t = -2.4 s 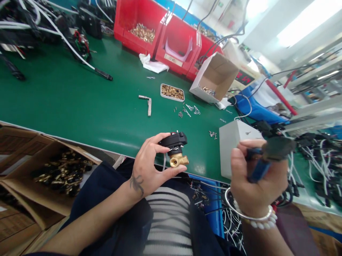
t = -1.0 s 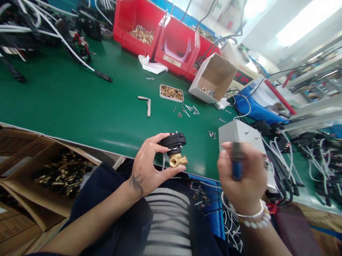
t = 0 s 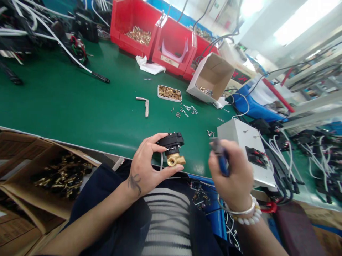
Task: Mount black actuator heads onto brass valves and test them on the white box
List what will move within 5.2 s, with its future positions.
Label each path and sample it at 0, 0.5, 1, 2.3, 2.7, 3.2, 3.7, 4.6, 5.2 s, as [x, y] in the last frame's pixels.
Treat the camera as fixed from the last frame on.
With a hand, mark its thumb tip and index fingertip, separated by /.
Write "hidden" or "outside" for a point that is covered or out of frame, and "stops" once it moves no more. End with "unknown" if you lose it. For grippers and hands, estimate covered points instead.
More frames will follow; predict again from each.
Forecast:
black actuator head on brass valve: [173, 148] [172, 149] [196, 166] [190, 157] [196, 167] [196, 169] [201, 173] [199, 173] [191, 162]
blue-handled cutting pliers: [221, 156] [195, 155] [217, 155] stops
left hand: [180, 166]/[166, 152] [179, 164]/[164, 149] [206, 190]/[202, 161] [195, 149]/[189, 146] [193, 151]/[192, 151] [192, 155]/[190, 154] [187, 158]/[191, 155] [208, 188]/[191, 155] [184, 153]/[185, 144]
right hand: [209, 155]/[202, 146] [190, 159]/[190, 148] [210, 166]/[200, 139] [245, 142]/[263, 118] [249, 126]/[243, 130] [256, 123]/[244, 130] [254, 123]/[242, 130] [248, 126]/[244, 126] [245, 126]/[244, 127]

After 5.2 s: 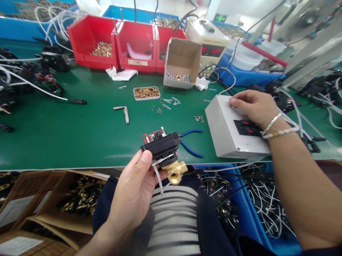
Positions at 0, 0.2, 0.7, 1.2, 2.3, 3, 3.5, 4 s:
black actuator head on brass valve: [164, 154] [142, 147] [145, 148] [148, 153] [160, 153] [162, 161] [156, 165] [134, 173]
blue-handled cutting pliers: [189, 142] [189, 142] [185, 144] [214, 172] [183, 143] stops
left hand: [150, 147]/[158, 137] [128, 142]/[138, 133] [133, 145]/[138, 132] [133, 148]/[141, 136] [144, 146]/[154, 140] [145, 149]/[169, 154] [152, 154]/[168, 158] [135, 157]/[156, 161]
right hand: [229, 100]/[229, 101] [250, 87]/[255, 80] [184, 148]/[185, 139] [221, 162]/[196, 189] [231, 100]/[232, 93] [227, 98]/[227, 98] [231, 95]/[227, 99] [236, 92]/[229, 102]

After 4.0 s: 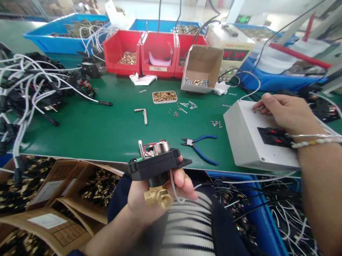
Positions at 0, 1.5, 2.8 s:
black actuator head on brass valve: [158, 171] [180, 162] [169, 160]
left hand: [159, 156]/[177, 162] [173, 153]/[179, 147] [157, 142]/[185, 151]
right hand: [262, 98]/[253, 109] [258, 92]/[253, 110] [266, 89]/[257, 106]

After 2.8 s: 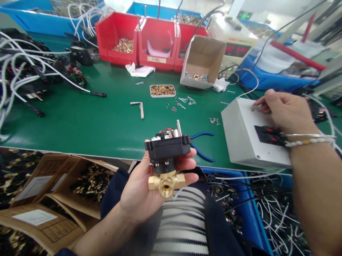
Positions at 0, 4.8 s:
black actuator head on brass valve: [167, 156] [181, 169]
left hand: [155, 137]/[185, 147] [189, 170]/[185, 156]

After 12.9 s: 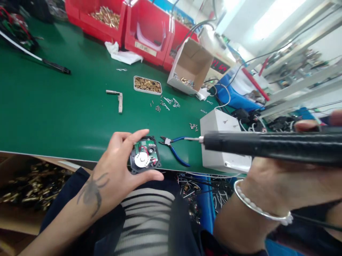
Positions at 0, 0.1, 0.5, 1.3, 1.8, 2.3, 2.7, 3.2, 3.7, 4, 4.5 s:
black actuator head on brass valve: [145, 156] [141, 144] [143, 144] [168, 167] [170, 171] [172, 172] [174, 173] stops
left hand: [162, 167]/[148, 133] [153, 155]/[137, 125] [155, 153]/[136, 129] [159, 149]/[169, 154] [165, 155]/[171, 157] [166, 156]/[172, 159] [169, 158]/[173, 159] [172, 157]/[175, 161] [171, 157]/[173, 161] [173, 160]/[172, 160] [166, 159]/[171, 158]

